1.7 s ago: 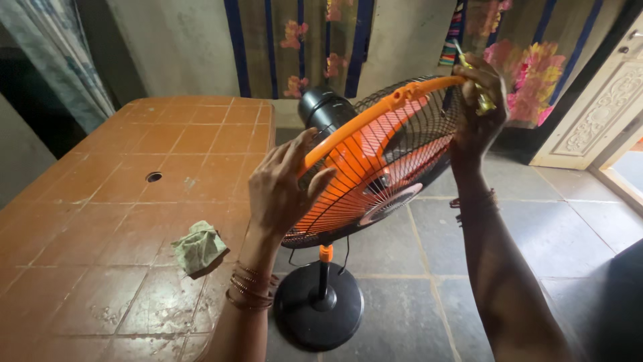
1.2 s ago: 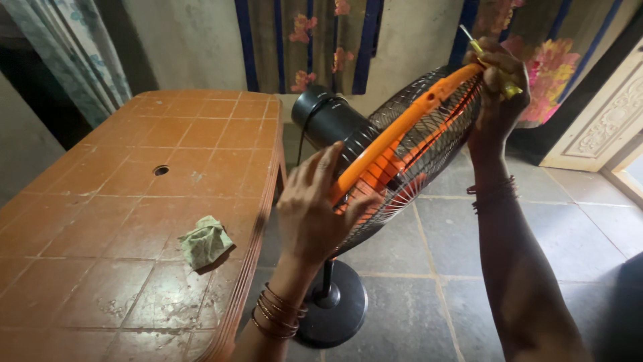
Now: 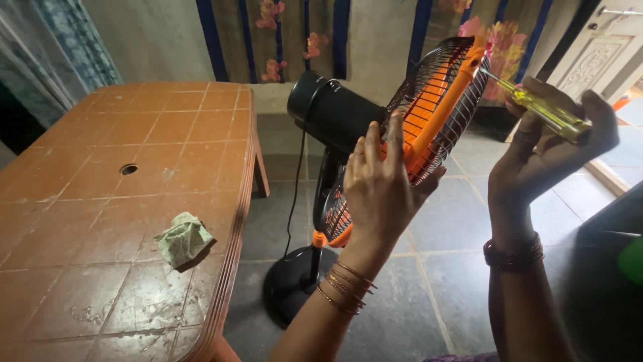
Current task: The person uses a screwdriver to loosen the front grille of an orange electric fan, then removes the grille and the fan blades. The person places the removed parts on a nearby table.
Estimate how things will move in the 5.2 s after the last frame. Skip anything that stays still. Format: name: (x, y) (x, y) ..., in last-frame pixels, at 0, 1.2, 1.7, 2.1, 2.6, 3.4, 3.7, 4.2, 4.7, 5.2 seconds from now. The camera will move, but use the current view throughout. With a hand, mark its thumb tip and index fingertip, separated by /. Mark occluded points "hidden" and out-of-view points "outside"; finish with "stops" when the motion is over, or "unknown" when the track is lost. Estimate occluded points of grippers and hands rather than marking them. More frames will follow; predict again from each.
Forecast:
yellow-handled screwdriver: (537, 107) (502, 113) (492, 110) (481, 113) (479, 110) (471, 107) (470, 108) (461, 113) stops
left hand: (445, 168)/(393, 112) (452, 172)/(400, 118) (452, 173)/(399, 119) (453, 173)/(398, 118) (452, 173)/(398, 117) (450, 174)/(399, 118) (457, 174)/(398, 118) (454, 171)/(396, 118) (448, 171)/(398, 120) (447, 173)/(394, 121)
right hand: (531, 112)/(589, 102) (479, 138)/(523, 128) (488, 131)/(504, 123) (476, 143)/(480, 143) (466, 137)/(466, 130) (453, 133)/(453, 127) (444, 141)/(454, 130) (439, 138)/(445, 133) (429, 143)/(436, 132) (434, 140)/(440, 131)

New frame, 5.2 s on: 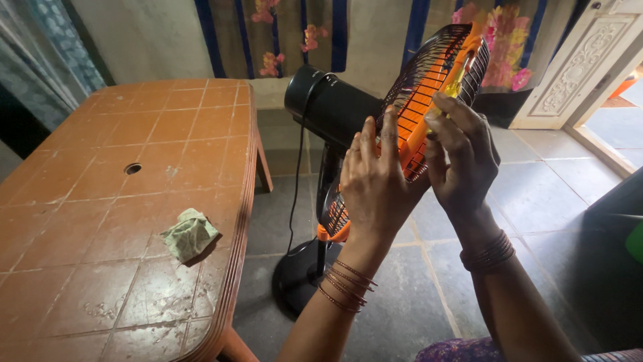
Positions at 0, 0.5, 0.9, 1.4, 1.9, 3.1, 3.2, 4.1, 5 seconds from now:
yellow-handled screwdriver: (450, 94) (447, 94) (448, 92) (445, 92) (444, 93) (440, 89) (439, 89) (440, 91) (437, 93)
left hand: (442, 160)/(385, 108) (438, 158)/(386, 106) (434, 156)/(387, 108) (425, 153)/(387, 108) (431, 156)/(385, 108) (427, 156)/(385, 108) (424, 155)/(384, 108) (423, 152)/(384, 109) (415, 150)/(383, 109)
right hand: (426, 126)/(431, 116) (418, 131)/(419, 116) (414, 134)/(417, 118) (410, 127)/(411, 111) (405, 124)/(416, 111) (407, 122)/(404, 99) (402, 123)/(403, 105) (410, 128)/(406, 107) (402, 128)/(405, 114)

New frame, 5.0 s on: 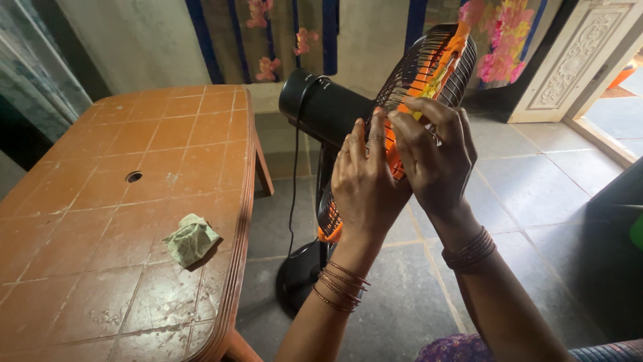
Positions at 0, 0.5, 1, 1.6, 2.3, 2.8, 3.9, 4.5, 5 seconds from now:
orange and black pedestal fan: (383, 132) (383, 132) (383, 133) (383, 132) (385, 133) (383, 133) (380, 142) (370, 147) (368, 143)
yellow-handled screwdriver: (427, 92) (428, 89) (425, 94) (425, 91) (427, 89) (424, 88) (413, 94) (384, 97) (375, 101)
left hand: (409, 148)/(376, 109) (409, 146)/(375, 110) (406, 148)/(374, 109) (410, 151)/(373, 110) (404, 146)/(374, 111) (407, 149)/(374, 110) (405, 167)/(364, 114) (356, 133)/(347, 110) (347, 123)/(340, 106)
right hand: (395, 127)/(396, 113) (403, 122)/(398, 101) (394, 120)/(398, 106) (391, 125)/(395, 111) (397, 127)/(391, 104) (392, 122)/(389, 100) (388, 126)/(380, 104) (363, 131)/(365, 112) (454, 38)/(420, 46)

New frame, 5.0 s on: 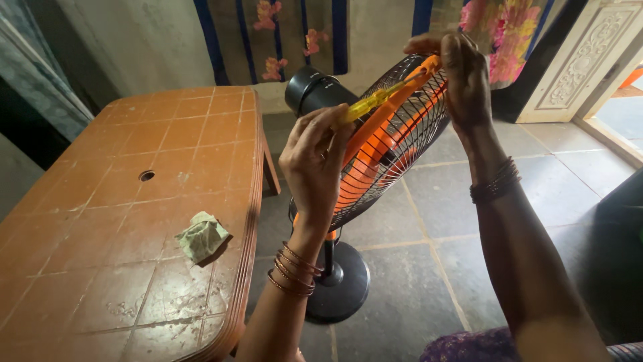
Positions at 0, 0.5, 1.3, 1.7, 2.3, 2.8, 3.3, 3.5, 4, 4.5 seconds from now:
yellow-handled screwdriver: (374, 100) (371, 101) (365, 110) (364, 109) (363, 107) (364, 104) (363, 101) (363, 101) (361, 100) (356, 101)
left hand: (347, 121)/(341, 105) (354, 115)/(346, 99) (358, 118)/(344, 121) (355, 113)/(339, 116) (353, 119)/(346, 106) (351, 110)/(339, 108) (350, 113)/(345, 94) (348, 114)/(342, 94) (350, 103)/(334, 106) (348, 106)/(331, 104)
right hand: (453, 37)/(421, 45) (442, 53)/(420, 56) (433, 56)/(416, 57) (428, 57)/(418, 55) (426, 59)/(418, 59) (427, 58)/(416, 62) (426, 58)/(416, 61) (424, 58)/(416, 61) stops

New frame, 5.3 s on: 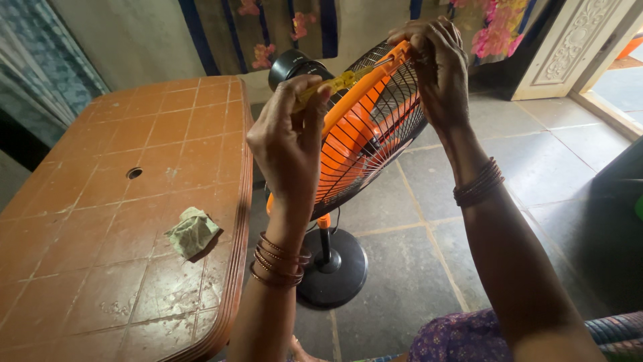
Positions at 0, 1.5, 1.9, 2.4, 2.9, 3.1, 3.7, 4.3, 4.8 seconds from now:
yellow-handled screwdriver: (340, 82) (335, 89) (334, 121) (206, 127) (197, 224) (202, 229) (190, 231) (205, 253) (205, 258)
left hand: (326, 85)/(316, 76) (324, 89)/(309, 94) (310, 92)/(304, 127) (187, 140)/(184, 138) (192, 231)/(189, 227) (198, 240)/(193, 235) (184, 242)/(181, 232) (205, 263)/(195, 258) (273, 195)/(264, 155)

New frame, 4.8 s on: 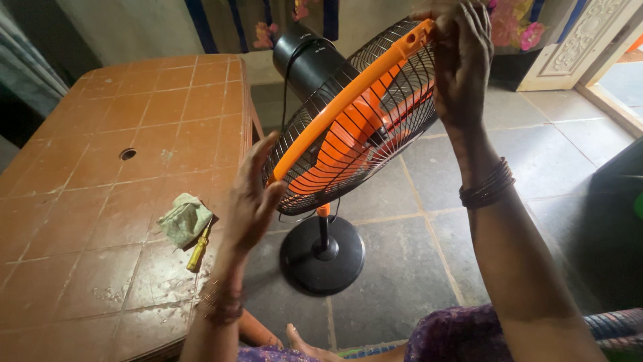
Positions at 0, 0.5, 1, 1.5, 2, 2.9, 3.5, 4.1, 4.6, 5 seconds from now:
orange and black pedestal fan: (352, 113) (357, 108) (356, 106) (361, 112) (368, 110) (374, 110) (376, 109) (378, 113) stops
left hand: (280, 183)/(270, 139) (289, 166)/(275, 123) (288, 165)/(274, 124) (402, 80)/(386, 18) (399, 58)/(413, 10) (412, 49)/(393, 38) (402, 50)/(423, 3) (411, 49)/(417, 7) (421, 59)/(397, 23) (414, 57)/(393, 28)
right hand: (435, 22)/(425, 18) (436, 44)/(443, 15) (436, 58)/(448, 55) (420, 58)/(442, 45) (426, 62)/(446, 46) (425, 95)/(447, 62) (408, 72)/(444, 59) (408, 79)/(439, 61) (410, 77)/(443, 67) (412, 81)/(445, 65)

